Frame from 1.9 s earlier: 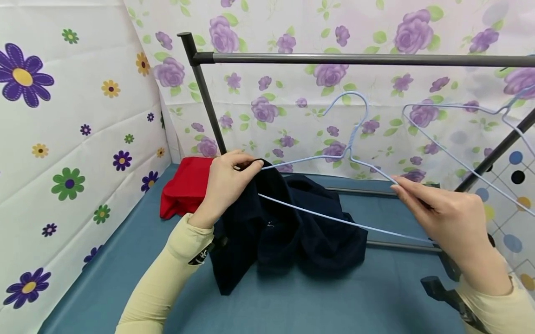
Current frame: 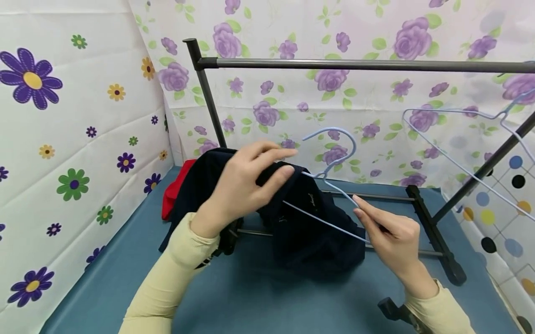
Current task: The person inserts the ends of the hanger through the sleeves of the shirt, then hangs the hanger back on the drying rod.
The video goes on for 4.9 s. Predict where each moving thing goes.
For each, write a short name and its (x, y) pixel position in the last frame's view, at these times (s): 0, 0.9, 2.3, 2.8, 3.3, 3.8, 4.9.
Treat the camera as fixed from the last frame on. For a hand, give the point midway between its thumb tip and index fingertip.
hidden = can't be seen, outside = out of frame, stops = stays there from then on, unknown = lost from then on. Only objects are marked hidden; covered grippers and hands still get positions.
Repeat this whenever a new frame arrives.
navy button-up shirt: (284, 215) (277, 210) (282, 207) (273, 204) (270, 206) (279, 215) (276, 220)
light blue wire hanger: (320, 182) (339, 182) (336, 182) (340, 183) (325, 186) (315, 183) (293, 184)
left hand: (290, 162) (251, 161) (273, 174) (230, 160) (245, 151) (282, 164) (270, 189)
right hand: (352, 207) (367, 208) (356, 204) (361, 206) (351, 208) (343, 204) (330, 205)

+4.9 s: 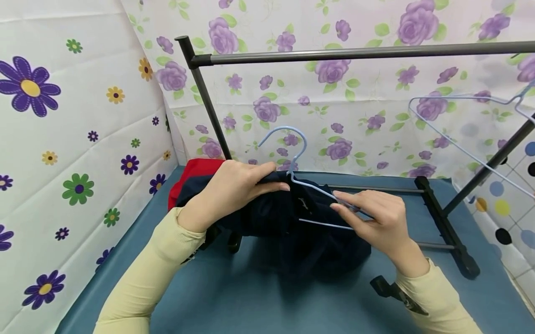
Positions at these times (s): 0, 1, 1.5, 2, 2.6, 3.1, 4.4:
navy button-up shirt: (278, 219) (273, 202) (273, 204) (271, 206) (275, 204) (278, 206) (279, 201)
light blue wire hanger: (293, 182) (269, 151) (265, 152) (251, 156) (248, 161) (252, 171) (248, 163)
left hand: (270, 188) (252, 164) (246, 165) (234, 168) (225, 169) stops
right hand: (333, 202) (314, 219) (309, 222) (341, 198) (361, 182) (363, 179) (342, 190)

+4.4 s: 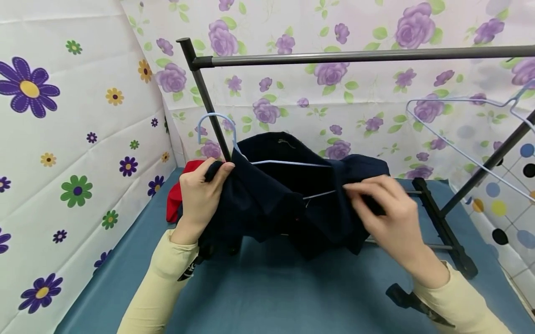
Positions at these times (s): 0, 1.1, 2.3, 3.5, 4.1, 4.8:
navy button-up shirt: (280, 202) (287, 208) (289, 217) (284, 210) (284, 217) (285, 223)
light blue wire hanger: (249, 164) (273, 178) (282, 187) (335, 161) (328, 168) (325, 173)
left hand: (225, 173) (245, 187) (257, 189) (188, 171) (210, 168) (234, 191)
right hand: (343, 191) (337, 179) (335, 207) (367, 190) (374, 198) (370, 203)

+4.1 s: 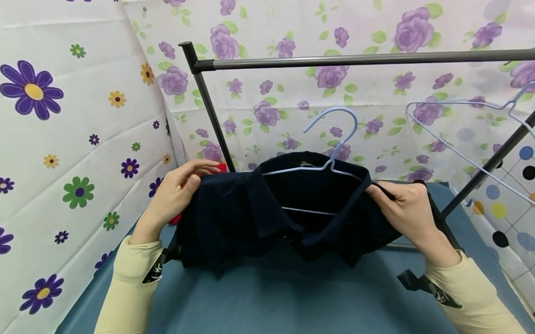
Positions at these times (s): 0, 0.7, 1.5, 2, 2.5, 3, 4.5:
navy button-up shirt: (284, 218) (285, 224) (288, 231) (287, 230) (288, 235) (288, 234) (303, 183)
light blue wire hanger: (328, 170) (325, 175) (319, 182) (321, 178) (319, 186) (313, 183) (362, 114)
left hand: (211, 169) (235, 192) (246, 197) (249, 196) (246, 205) (234, 200) (242, 199)
right hand: (374, 200) (370, 204) (369, 207) (369, 205) (370, 208) (358, 205) (401, 169)

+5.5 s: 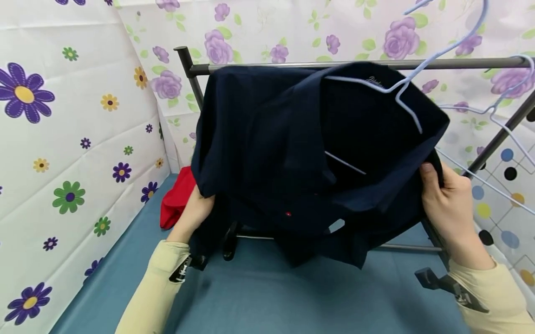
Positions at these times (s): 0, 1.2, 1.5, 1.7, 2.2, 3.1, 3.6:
navy button-up shirt: (309, 172) (316, 194) (321, 204) (323, 207) (326, 211) (359, 179) (386, 186)
light blue wire hanger: (395, 94) (391, 111) (378, 126) (378, 129) (374, 136) (423, 99) (445, 103)
left hand: (215, 179) (223, 200) (223, 221) (226, 238) (234, 251) (243, 200) (273, 194)
right hand: (415, 168) (423, 179) (420, 185) (418, 188) (413, 194) (453, 174) (477, 171)

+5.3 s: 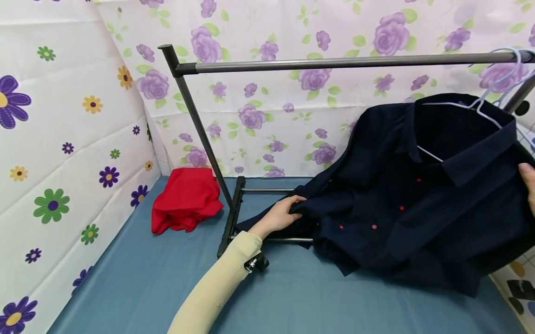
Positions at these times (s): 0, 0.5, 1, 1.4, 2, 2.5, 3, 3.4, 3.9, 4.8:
navy button-up shirt: (418, 195) (413, 196) (406, 197) (386, 196) stops
light blue wire hanger: hidden hidden (464, 113) (442, 117) stops
left hand: (301, 206) (294, 209) (277, 206) (245, 199) (164, 182) (150, 184) (156, 185) (163, 185) (175, 190) (179, 198)

